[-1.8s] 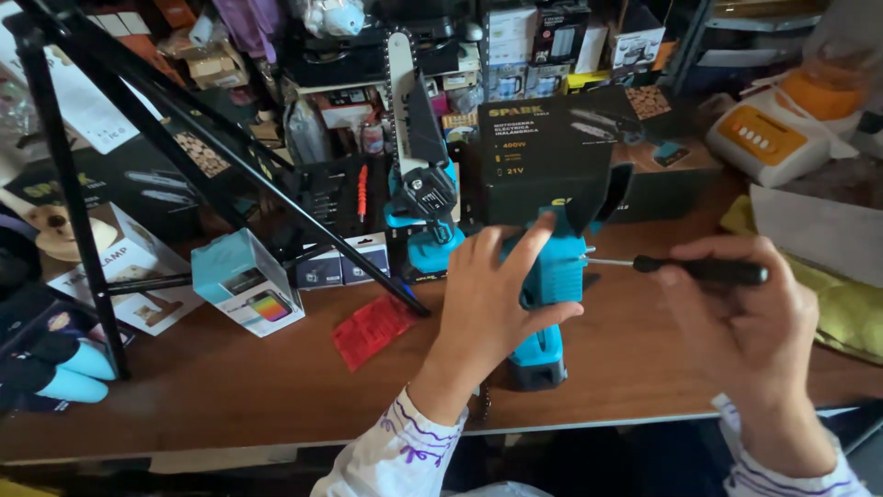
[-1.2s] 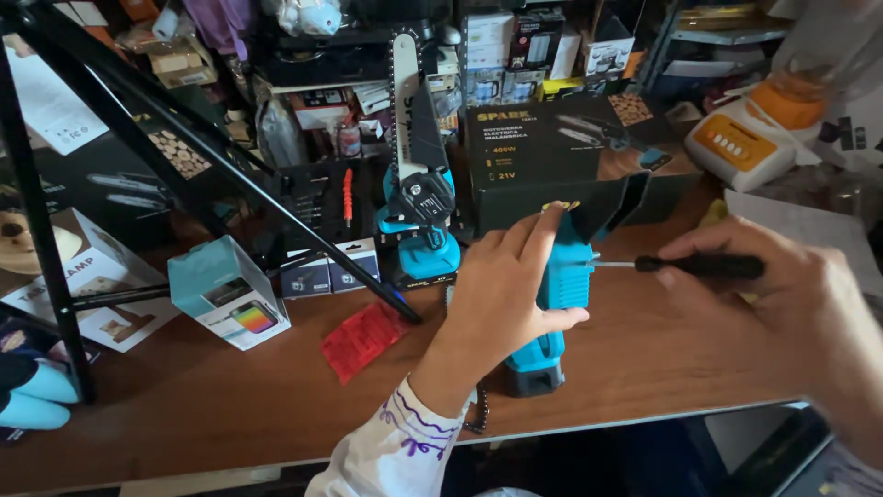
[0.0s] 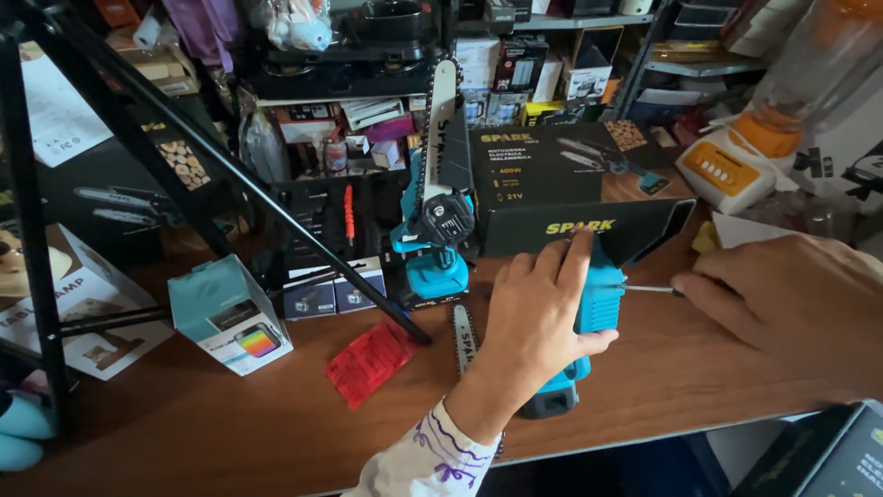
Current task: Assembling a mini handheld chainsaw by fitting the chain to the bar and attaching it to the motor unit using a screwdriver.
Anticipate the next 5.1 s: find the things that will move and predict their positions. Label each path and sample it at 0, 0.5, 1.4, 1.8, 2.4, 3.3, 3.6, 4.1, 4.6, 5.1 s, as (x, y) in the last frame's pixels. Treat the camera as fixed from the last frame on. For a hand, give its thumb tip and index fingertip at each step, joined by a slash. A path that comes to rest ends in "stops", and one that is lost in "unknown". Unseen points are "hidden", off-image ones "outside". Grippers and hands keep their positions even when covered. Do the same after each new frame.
right hand: (684, 281)/(735, 314) (679, 293)/(710, 305) (680, 301)/(699, 300) (685, 304)/(714, 308) (695, 308)/(705, 310) (701, 309)/(698, 300) (706, 303)/(693, 290) (703, 305)/(695, 294) (698, 301)/(696, 300) (699, 306)/(705, 313)

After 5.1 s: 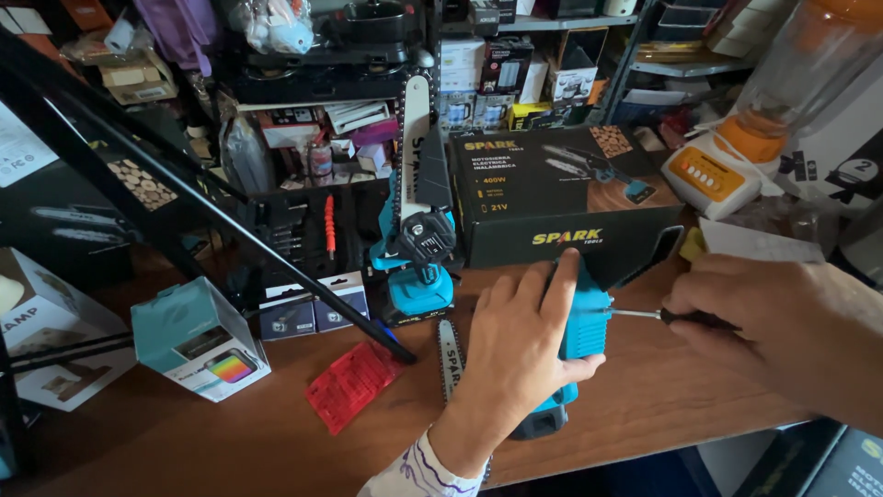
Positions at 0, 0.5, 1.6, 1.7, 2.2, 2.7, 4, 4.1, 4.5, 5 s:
left hand: (600, 362)/(570, 255) (594, 361)/(572, 256) (596, 355)/(568, 252) (594, 352)/(570, 251) stops
right hand: (682, 324)/(689, 331) (715, 348)/(671, 321) (677, 316)/(690, 331) (676, 318)/(686, 329) (679, 324)/(702, 333) (709, 304)/(710, 331) (715, 322)/(667, 303) stops

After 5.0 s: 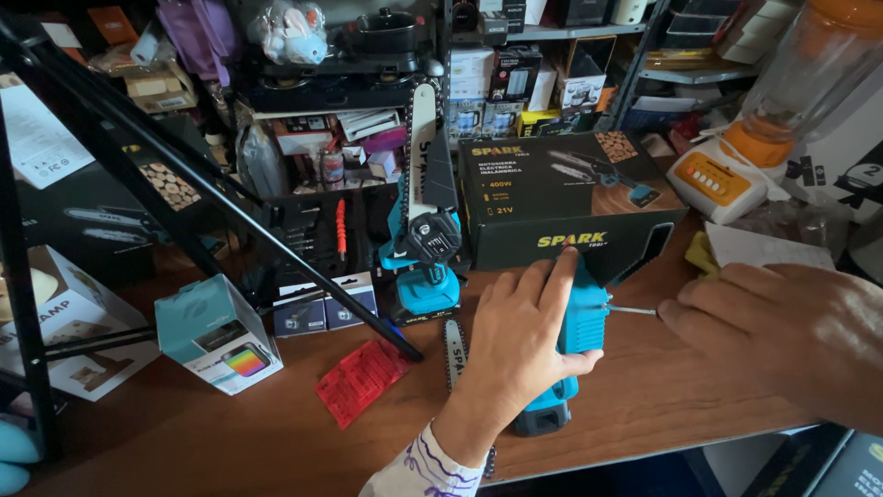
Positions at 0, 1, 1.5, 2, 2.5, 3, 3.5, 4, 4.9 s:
right hand: (719, 331)/(671, 309) (718, 332)/(675, 310) (715, 335)/(669, 304) (726, 351)/(664, 315) (730, 333)/(685, 319) (673, 335)/(718, 338) (669, 331)/(702, 335) (724, 341)/(693, 331) (720, 324)/(694, 333)

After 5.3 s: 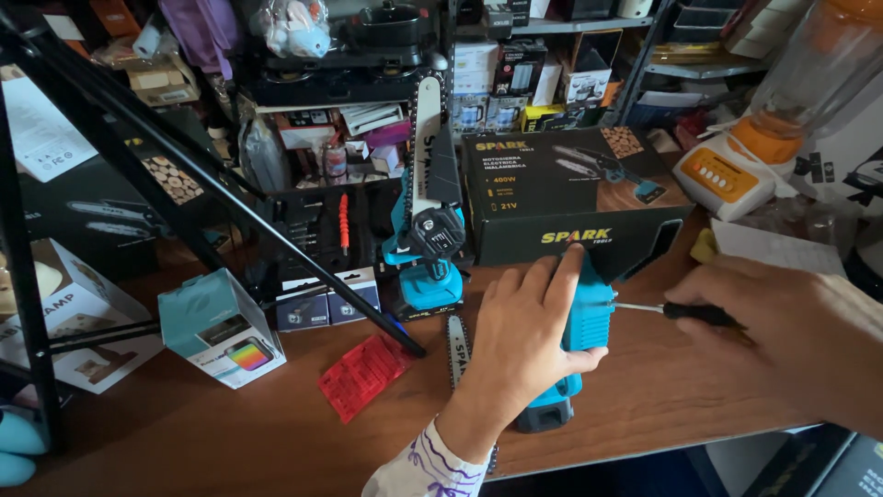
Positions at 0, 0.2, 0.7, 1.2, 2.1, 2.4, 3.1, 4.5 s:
right hand: (689, 324)/(675, 300) (684, 326)/(679, 313) (687, 328)/(697, 344) (743, 362)/(673, 331) (673, 329)/(663, 317) (667, 313)/(669, 334) (708, 358)/(660, 305) (675, 319)/(663, 311)

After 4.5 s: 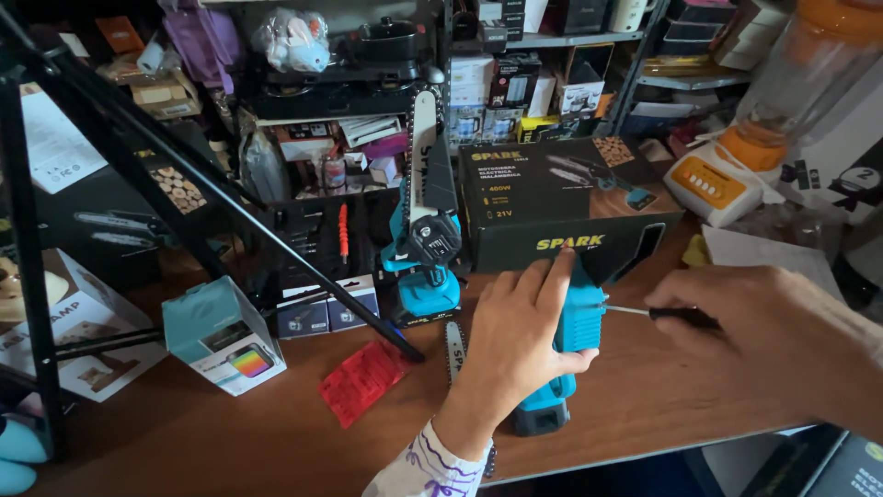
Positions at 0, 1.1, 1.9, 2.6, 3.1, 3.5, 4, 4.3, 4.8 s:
right hand: (667, 326)/(655, 319) (704, 356)/(650, 337) (699, 368)/(664, 332) (715, 360)/(656, 333) (660, 336)/(685, 339) (651, 330)/(685, 334) (704, 329)/(659, 299) (697, 326)/(675, 322) (710, 316)/(703, 342)

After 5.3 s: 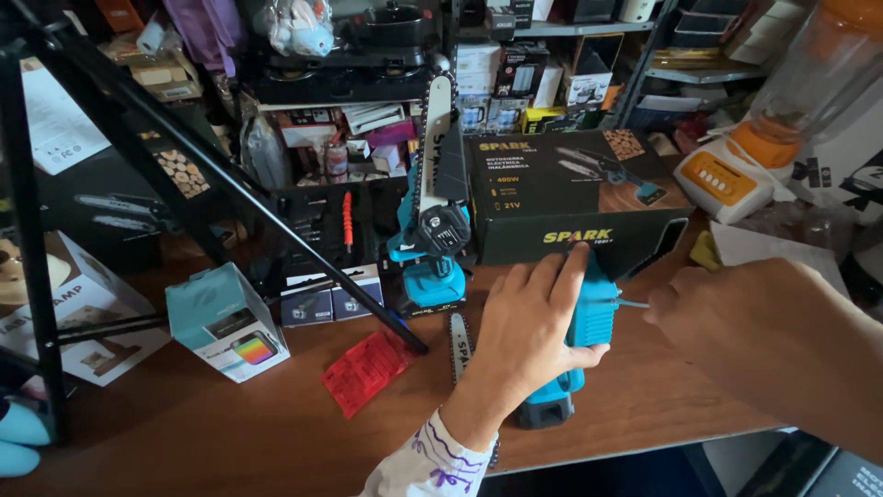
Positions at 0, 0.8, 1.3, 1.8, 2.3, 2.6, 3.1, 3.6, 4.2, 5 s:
black-handled screwdriver: (672, 309) (665, 299) (668, 299) (671, 298) (667, 302) (670, 302) (666, 302) (704, 305) (691, 385) (615, 351)
teal chainsaw motor unit without bar: (579, 329) (576, 325) (577, 327) (578, 329) (578, 330) (578, 329) (578, 328) (576, 329) (573, 339) (560, 329)
left hand: (601, 346)/(581, 250) (601, 342)/(576, 245) (601, 342)/(577, 246) (600, 344)/(580, 249) (599, 346)/(581, 250) (601, 347)/(581, 250) (600, 345)/(579, 248) (600, 348)/(582, 250) (564, 365)/(599, 260) (559, 350)/(564, 262)
right hand: (717, 320)/(711, 345) (673, 293)/(696, 317) (670, 311)/(684, 301) (709, 300)/(694, 313) (703, 300)/(684, 307) (727, 310)/(707, 315) (691, 307)/(711, 323) (703, 321)/(724, 301) (650, 370)/(645, 360) (591, 347)/(575, 313)

